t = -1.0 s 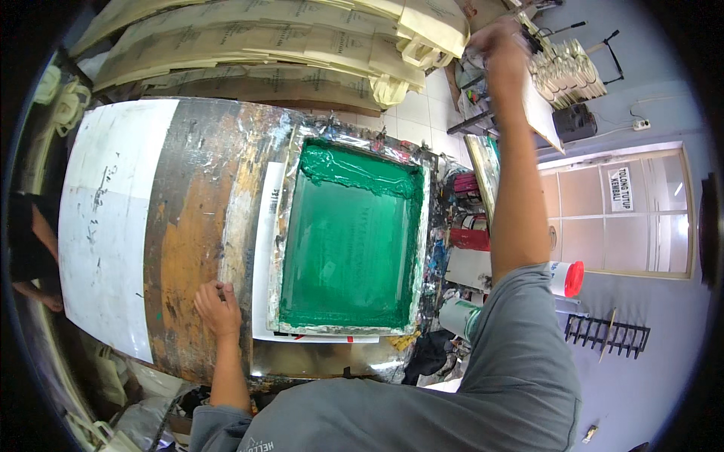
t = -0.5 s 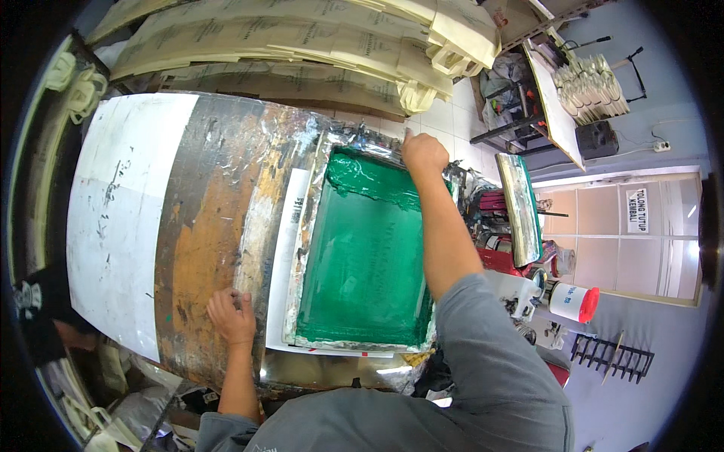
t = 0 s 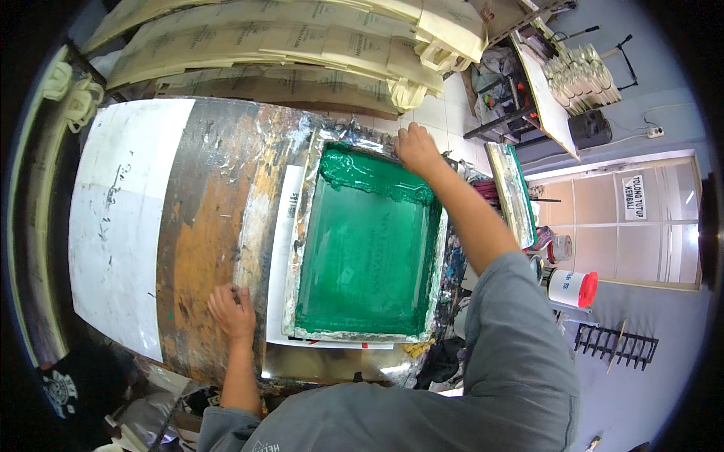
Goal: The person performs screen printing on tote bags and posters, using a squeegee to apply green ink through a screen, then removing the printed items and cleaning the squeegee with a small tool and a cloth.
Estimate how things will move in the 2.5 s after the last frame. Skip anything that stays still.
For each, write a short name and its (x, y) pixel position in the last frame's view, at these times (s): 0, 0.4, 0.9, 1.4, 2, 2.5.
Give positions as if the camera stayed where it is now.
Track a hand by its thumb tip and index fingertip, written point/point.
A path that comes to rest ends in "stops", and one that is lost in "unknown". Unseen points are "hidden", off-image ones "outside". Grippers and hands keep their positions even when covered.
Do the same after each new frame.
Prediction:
left hand: (245, 285)/(233, 290) (245, 284)/(235, 288) (249, 287)/(237, 293) (250, 288)/(237, 291) (235, 288)/(237, 286) (276, 281)/(281, 278)
right hand: (396, 139)/(402, 139) (417, 92)/(407, 108) (342, 107)/(359, 123) (348, 124)/(351, 109) (542, 186)/(490, 186) (432, 270)/(434, 267)

